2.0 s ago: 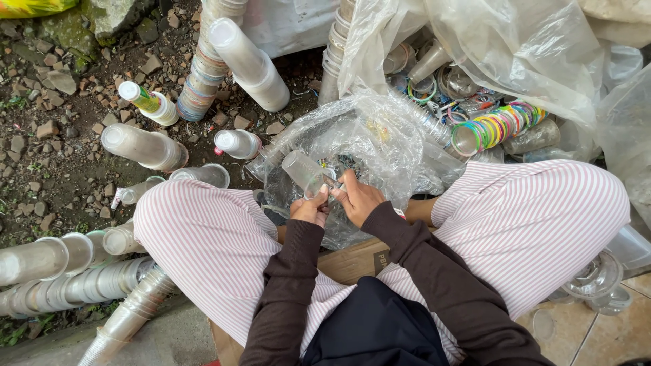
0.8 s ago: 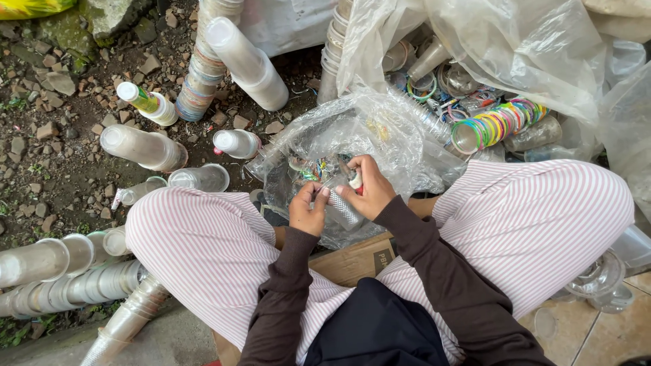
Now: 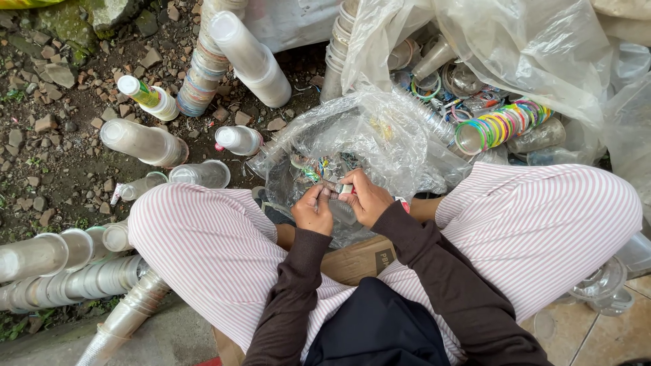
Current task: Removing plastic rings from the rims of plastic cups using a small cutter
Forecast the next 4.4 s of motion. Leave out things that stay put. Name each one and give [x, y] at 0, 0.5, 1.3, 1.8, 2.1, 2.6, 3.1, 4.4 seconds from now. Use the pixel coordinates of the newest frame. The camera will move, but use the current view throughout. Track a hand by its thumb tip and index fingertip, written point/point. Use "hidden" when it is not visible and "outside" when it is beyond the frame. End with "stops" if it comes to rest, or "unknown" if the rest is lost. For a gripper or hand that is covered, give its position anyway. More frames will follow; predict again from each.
red, white and blue utility cutter: [347, 189] [350, 184] [358, 178] [361, 179] [354, 183] [368, 185] [349, 192] [348, 183]
clear plastic cup with purple rim ring: [338, 204] [338, 200] [335, 191] [336, 192] [338, 194] [344, 207] [336, 203] [335, 201]
left hand: [325, 190]/[330, 190] [323, 188]/[330, 190] [328, 188]/[333, 191] [328, 189]/[332, 191] [329, 190]/[336, 191] [345, 198]/[341, 196] [329, 193]/[327, 187] [329, 194]/[327, 188]
right hand: [340, 195]/[346, 184] [345, 184]/[347, 176] [355, 176]/[356, 170] [359, 178]/[357, 173] [351, 180]/[351, 177] [346, 188]/[346, 185] [341, 198]/[347, 188] [342, 185]/[347, 178]

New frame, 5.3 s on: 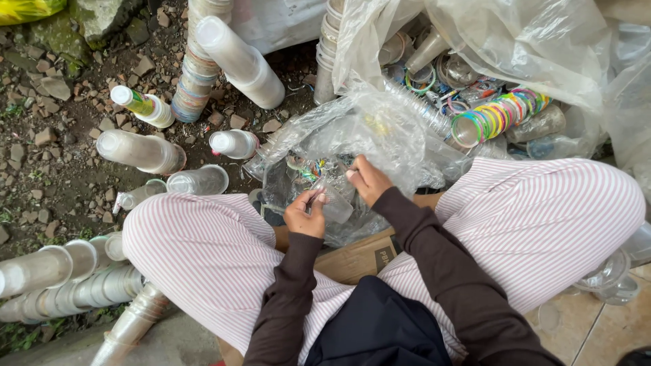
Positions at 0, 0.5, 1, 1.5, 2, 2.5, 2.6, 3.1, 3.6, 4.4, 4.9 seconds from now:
red, white and blue utility cutter: [353, 173] [349, 177] [353, 175] [358, 178] [359, 184] [360, 205] [355, 208] [351, 194] [343, 195] [362, 197] [353, 207]
clear plastic cup with purple rim ring: [332, 204] [322, 194] [323, 192] [319, 184] [321, 189] [311, 182] [306, 181] [303, 184] [306, 165] [322, 176] [304, 170]
left hand: [323, 196]/[323, 192] [329, 195]/[328, 193] [329, 194]/[329, 194] [333, 195]/[331, 194] [330, 189]/[305, 167] [339, 186]/[314, 172] [332, 182]/[314, 175] [326, 180]/[308, 176] [308, 181]/[302, 179] [308, 185]/[311, 179] [322, 183]/[309, 176]
right hand: [350, 174]/[353, 171] [347, 180]/[351, 179] [353, 175]/[359, 173] [342, 182]/[344, 185] [343, 189]/[342, 184] [339, 191]/[345, 189] [331, 201]/[335, 199] [334, 195]/[335, 177] [332, 199]/[338, 191] [340, 180]/[346, 179] [347, 186]/[340, 180]

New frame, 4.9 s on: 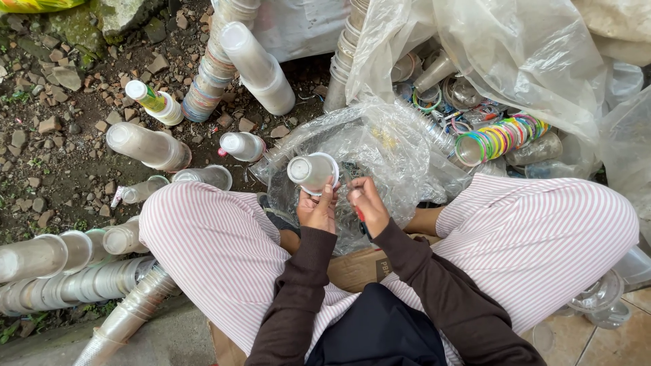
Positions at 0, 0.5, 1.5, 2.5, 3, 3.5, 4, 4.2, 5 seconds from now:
red, white and blue utility cutter: [360, 211] [355, 193] [371, 196] [384, 195] [385, 192] [406, 199] [459, 151] [523, 117] [516, 156]
clear plastic cup with purple rim ring: [313, 172] [316, 172] [327, 173] [348, 191] [355, 185] [75, 272] [204, 272] [217, 266] [201, 281]
left hand: [330, 186]/[317, 178] [330, 187]/[322, 187] [333, 192]/[333, 192] [330, 191]/[326, 188] [316, 188]/[314, 186] [121, 258]/[63, 239] [203, 270]/[178, 267] [223, 269]/[198, 258] [165, 248]/[137, 252]
right hand: [356, 190]/[349, 184] [346, 194]/[352, 189] [366, 172]/[359, 164] [370, 173]/[370, 172] [367, 170]/[369, 171] [414, 157]/[418, 157] [480, 107]/[460, 97] [594, 49]/[576, 50] [463, 135]/[465, 128]

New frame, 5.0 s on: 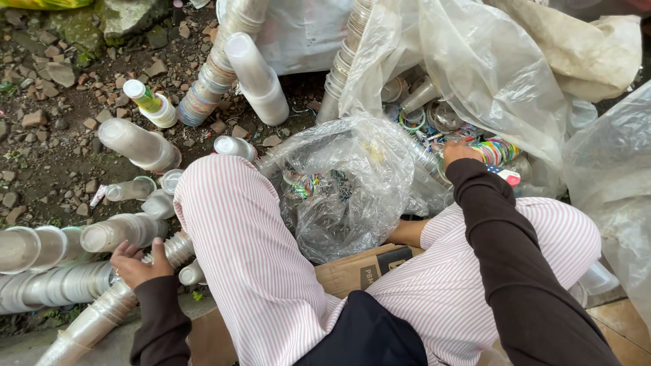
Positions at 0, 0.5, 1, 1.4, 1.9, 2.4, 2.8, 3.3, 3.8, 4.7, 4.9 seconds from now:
red, white and blue utility cutter: [500, 175] [499, 172] [470, 111] [415, 172] [365, 200] [357, 205] [369, 207] [365, 208] [373, 214] [353, 217] [340, 210]
clear plastic cup with green rim ring: [453, 163] [453, 157] [436, 112] [380, 168] [320, 167] [315, 176] [312, 178] [310, 183] [309, 184] [305, 182] [303, 180]
left hand: [157, 240]/[126, 243] [162, 228]/[135, 226] [210, 214]/[191, 206] [364, 186]/[337, 169] [332, 185]/[317, 181] [325, 191]/[318, 186] [324, 195]/[314, 191] [323, 203]/[312, 201] [325, 201]/[318, 202] [319, 198]/[321, 208] [316, 195]/[322, 204]
right hand: [454, 153]/[455, 147] [454, 149]/[456, 151] [452, 110]/[464, 100] [393, 168]/[402, 164] [358, 204]/[364, 195] [347, 210]/[354, 200] [345, 208]/[353, 196] [345, 207]/[346, 181] [342, 209]/[333, 190] [334, 214]/[328, 196] [333, 209]/[326, 194]

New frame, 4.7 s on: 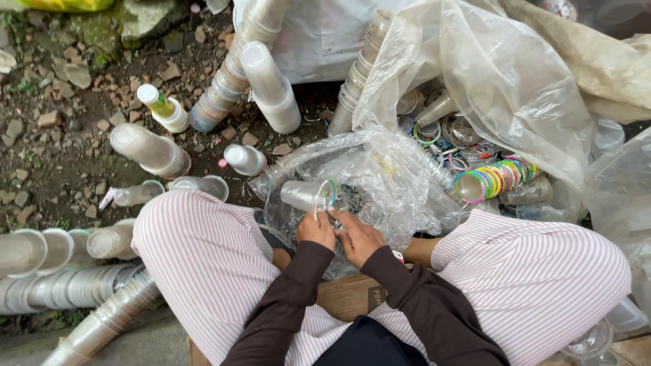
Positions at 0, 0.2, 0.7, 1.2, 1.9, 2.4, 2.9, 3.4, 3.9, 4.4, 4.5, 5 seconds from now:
red, white and blue utility cutter: [354, 235] [341, 228] [347, 221] [349, 227] [348, 221] [373, 231] [379, 191] [362, 209] [342, 226] [370, 227] [381, 225] [390, 214]
clear plastic cup with green rim ring: [307, 196] [305, 193] [312, 187] [307, 191] [307, 189] [310, 191] [318, 198] [322, 192] [309, 185] [307, 188] [308, 189] [311, 193]
left hand: [321, 212]/[323, 222] [319, 209]/[324, 218] [326, 204]/[327, 216] [318, 208]/[320, 216] [318, 207]/[319, 217] [318, 209]/[319, 218] [318, 214]/[319, 231] [327, 209]/[330, 226] [314, 195]/[327, 218] [317, 202]/[327, 221] [317, 203]/[326, 223] [323, 208]/[324, 225]
right hand: [335, 231]/[330, 213] [334, 226]/[327, 210] [342, 216]/[333, 203] [342, 227]/[341, 201] [342, 222]/[342, 203] [344, 221]/[340, 209] [364, 190]/[372, 172] [343, 210]/[357, 197] [340, 225]/[337, 217] [342, 219]/[346, 204] [345, 215]/[351, 198] [354, 208]/[356, 194]

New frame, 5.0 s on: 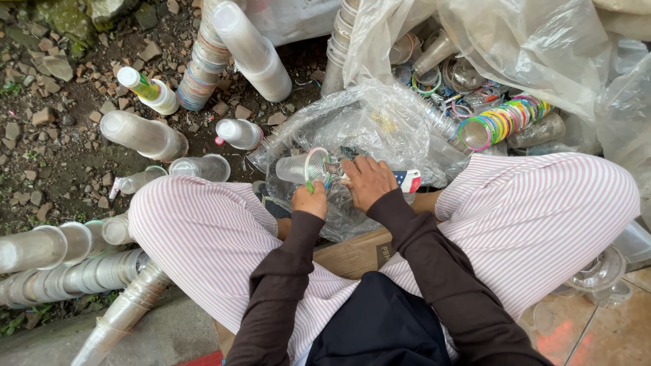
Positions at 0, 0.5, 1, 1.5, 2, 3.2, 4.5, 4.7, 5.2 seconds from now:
red, white and blue utility cutter: [381, 179] [362, 191] [342, 189] [342, 186] [375, 191] [363, 176] [347, 187] [348, 187] [344, 180]
clear plastic cup with green rim ring: [303, 169] [314, 165] [300, 156] [302, 153] [299, 158] [318, 169] stops
left hand: [316, 182]/[320, 200] [320, 181]/[322, 200] [311, 167]/[323, 183] [319, 170]/[317, 169] [312, 175]/[319, 190] [324, 183]/[327, 200] [326, 179]/[323, 176] [325, 180]/[322, 178] [325, 182]/[324, 184]
right hand: [344, 179]/[345, 164] [353, 169]/[341, 161] [336, 189]/[334, 180] [336, 189]/[338, 182] [341, 184]/[344, 174] [344, 172]/[347, 170] [339, 189]/[343, 181] [337, 190]/[345, 180] [335, 184]/[341, 175]

